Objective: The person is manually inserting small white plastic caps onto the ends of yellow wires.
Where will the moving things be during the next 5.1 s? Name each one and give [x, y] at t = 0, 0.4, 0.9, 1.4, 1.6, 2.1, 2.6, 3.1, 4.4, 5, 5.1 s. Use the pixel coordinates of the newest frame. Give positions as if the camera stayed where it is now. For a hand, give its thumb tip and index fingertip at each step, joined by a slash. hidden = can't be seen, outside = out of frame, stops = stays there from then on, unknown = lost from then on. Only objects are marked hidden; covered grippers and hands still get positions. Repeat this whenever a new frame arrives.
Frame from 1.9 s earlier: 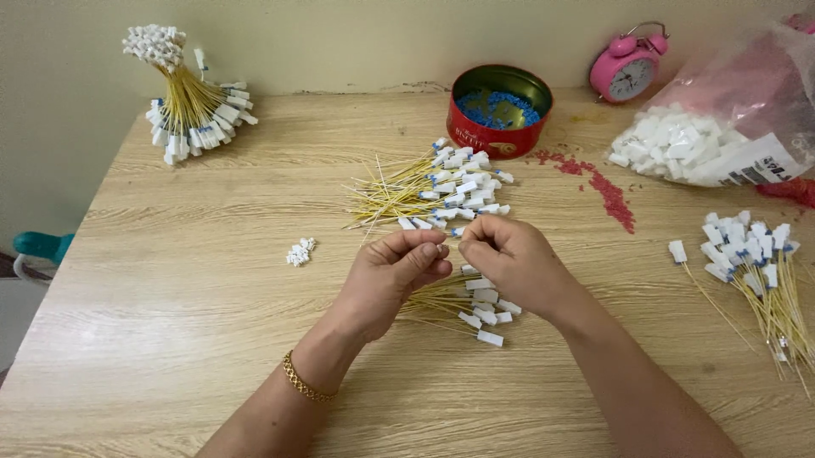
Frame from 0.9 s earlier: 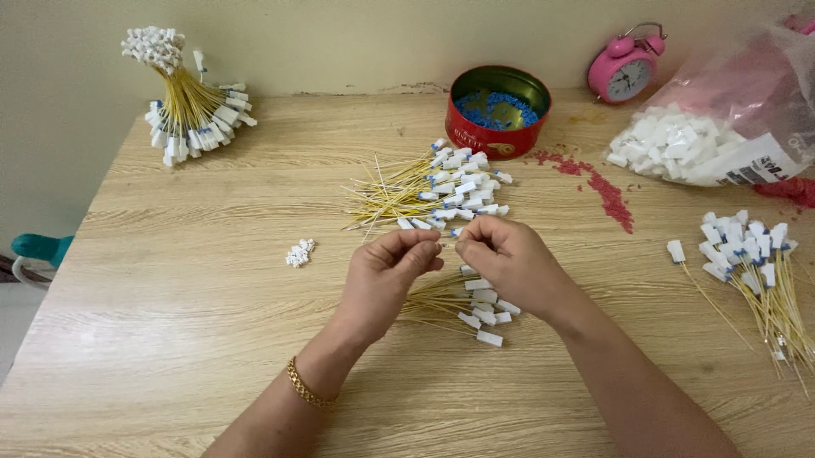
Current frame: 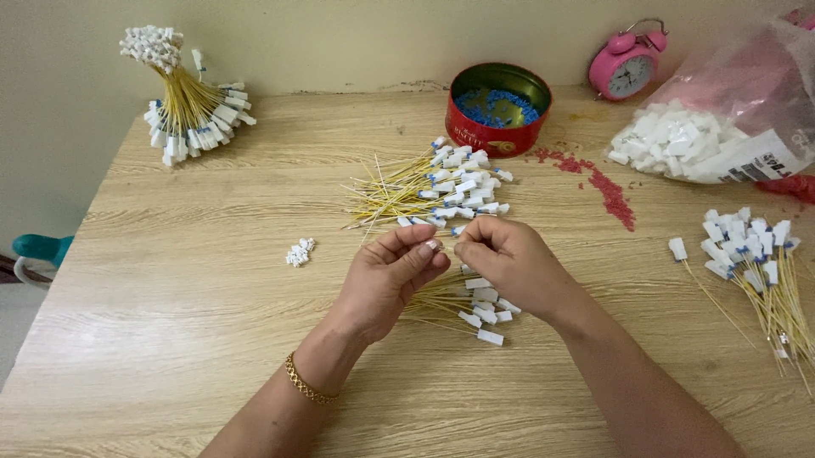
yellow wire with white connector: [451, 249] [451, 250] [454, 251] [454, 253] [453, 254] [445, 257] [442, 295] hidden hidden hidden hidden
yellow wire with white connector: hidden hidden hidden hidden hidden hidden [449, 222] [460, 252] [440, 238] [443, 239] [447, 233]
small white plastic cap: [432, 244] [436, 249] [441, 250] [442, 252] [445, 254] hidden hidden hidden hidden hidden hidden
left hand: [426, 246]/[434, 235] [427, 250]/[437, 240] [430, 254]/[436, 243] [432, 257]/[439, 247] [432, 256]/[440, 246] [430, 257]/[437, 251] [397, 303]/[402, 293] [457, 252]/[455, 236] [420, 241]/[429, 239] [426, 241]/[428, 243] [413, 238]/[411, 228]
right hand: [460, 246]/[462, 257] [459, 248]/[461, 260] [461, 249]/[465, 257] [460, 251]/[463, 259] [456, 254]/[459, 260] [448, 255]/[448, 263] [453, 235]/[456, 224] [466, 266]/[470, 251] [450, 243]/[454, 249] stops

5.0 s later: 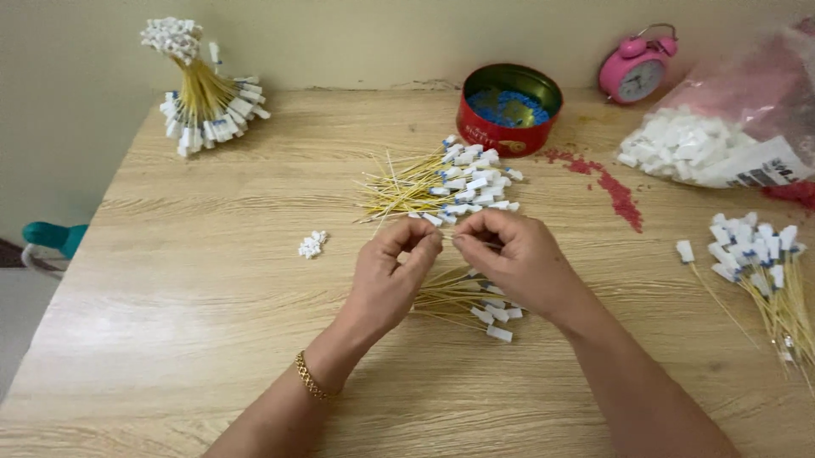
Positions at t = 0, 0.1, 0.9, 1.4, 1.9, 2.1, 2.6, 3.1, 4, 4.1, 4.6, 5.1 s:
yellow wire with white connector: [450, 238] [454, 232] [471, 227] [476, 229] [475, 235] [475, 235] [476, 236] [472, 237] [467, 237] [467, 238] [463, 230] [474, 232]
left hand: [433, 239]/[435, 241] [420, 236]/[418, 227] [352, 212]/[338, 219] [447, 233]/[452, 228] [449, 238]/[455, 228] [449, 238]/[456, 229] [451, 238]/[463, 230] [451, 239]/[460, 231] [449, 240]/[458, 235] [450, 241]/[457, 235] [440, 231]/[446, 226] [435, 228]/[444, 222]
right hand: [458, 240]/[459, 243] [460, 239]/[460, 244] [476, 230]/[479, 238] [485, 232]/[487, 239] [484, 236]/[488, 244] [486, 237]/[487, 242] [485, 237]/[487, 243] [477, 239]/[479, 247] [468, 240]/[475, 249] [468, 242]/[474, 250] [465, 235]/[468, 225] [468, 238]/[470, 229]

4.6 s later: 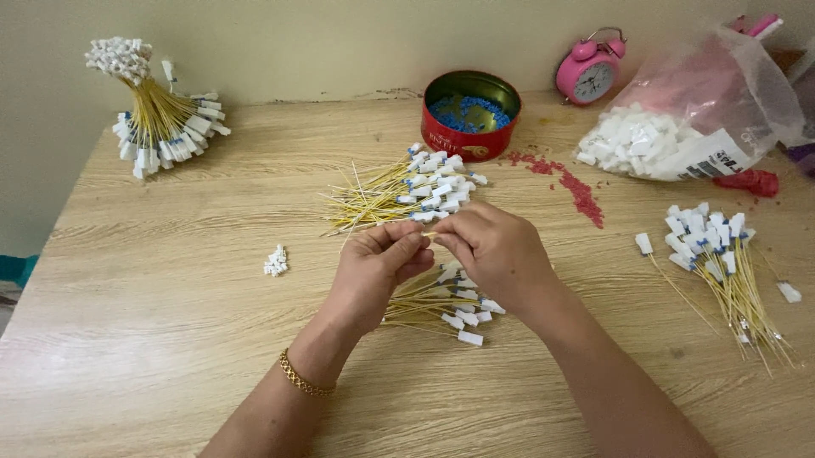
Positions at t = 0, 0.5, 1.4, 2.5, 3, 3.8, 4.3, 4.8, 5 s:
yellow wire with white connector: hidden hidden hidden [420, 177] [450, 205] [413, 232] [417, 233] stops
left hand: [414, 236]/[420, 231] [409, 234]/[418, 227] [418, 242]/[425, 236] [381, 218]/[379, 189] [405, 218]/[412, 225] [398, 242]/[404, 238] [403, 245]/[407, 240] [400, 240]/[405, 239] [397, 239]/[400, 244]
right hand: [438, 239]/[440, 229] [439, 242]/[441, 233] [432, 249]/[440, 244] [446, 177]/[449, 166] [513, 206]/[518, 192] [419, 236]/[419, 238] stops

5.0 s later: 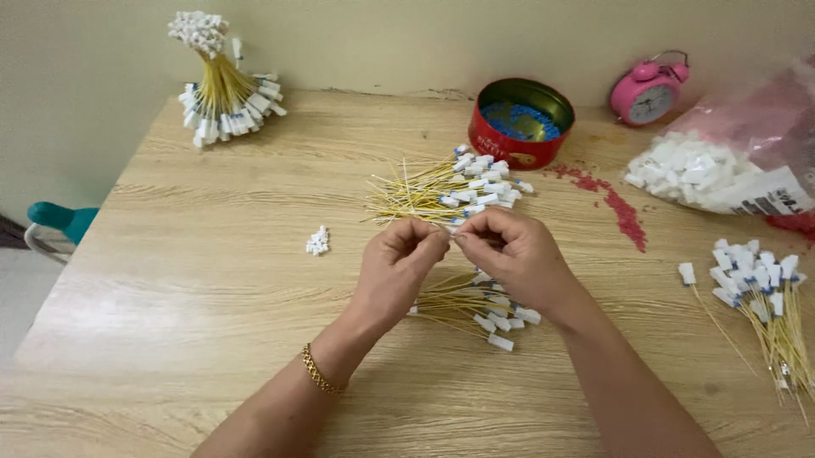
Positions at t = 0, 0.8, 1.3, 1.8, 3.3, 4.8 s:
yellow wire with white connector: [455, 235] [460, 241] [470, 241] [467, 242] [476, 249] hidden
left hand: [438, 235]/[440, 239] [319, 230]/[308, 229] [326, 235]/[317, 234] [347, 221]/[347, 212] [440, 249]/[447, 238] [394, 281]/[399, 272]
right hand: [461, 238]/[462, 241] [458, 241]/[459, 247] [465, 240]/[467, 248] [464, 242]/[468, 252] [467, 247]/[471, 258] [409, 248]/[428, 235]

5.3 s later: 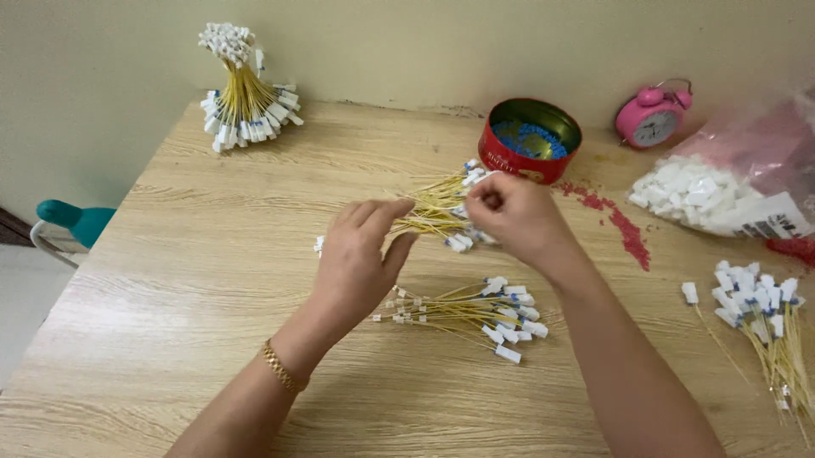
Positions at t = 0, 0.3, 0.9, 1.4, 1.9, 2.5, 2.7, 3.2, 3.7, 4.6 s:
yellow wire with white connector: [452, 200] [477, 217] [462, 238] [465, 237] [464, 235] [455, 237] [455, 241] [457, 247] [466, 245] [468, 249]
left hand: [412, 233]/[409, 204] [487, 228]/[487, 219] [451, 241]/[451, 244] [452, 243]/[467, 234] [448, 239]/[457, 239] [445, 243]/[451, 239] [377, 236]/[371, 218] [352, 238]/[347, 239] [448, 251]/[453, 241] [450, 247]/[457, 247]
right hand: [468, 202]/[471, 204] [498, 207]/[494, 205] [479, 239]/[483, 222] [477, 238]/[475, 243] [474, 240]/[473, 244] [464, 248]/[464, 247] [466, 247]/[464, 246] [465, 249]/[462, 254] [474, 249]/[472, 256] [473, 251]/[473, 258]

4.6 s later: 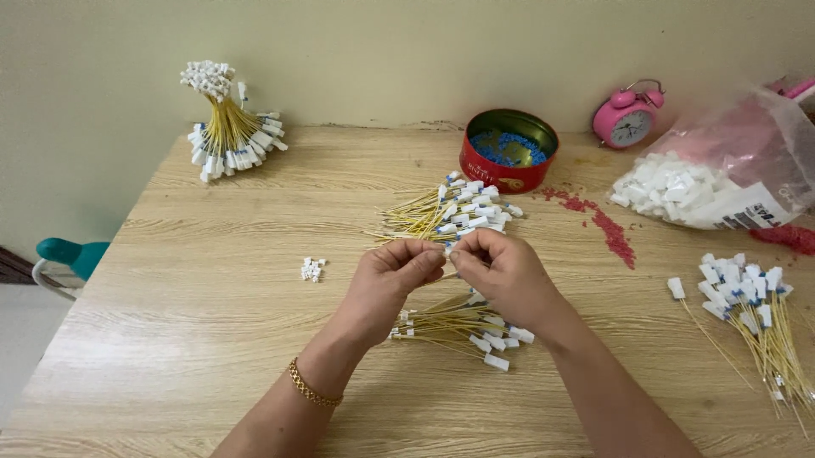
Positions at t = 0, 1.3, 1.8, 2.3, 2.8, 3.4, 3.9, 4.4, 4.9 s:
yellow wire with white connector: [450, 254] [453, 253] [454, 254] [458, 264] [469, 263] [473, 262] [472, 263] stops
right hand: [455, 256]/[456, 263] [456, 255]/[461, 266] [458, 256]/[462, 269] [460, 262]/[464, 271] [459, 263]/[465, 270] [460, 264]/[467, 270] [461, 265]/[468, 270] [460, 271]/[467, 275] [465, 275]/[473, 277]

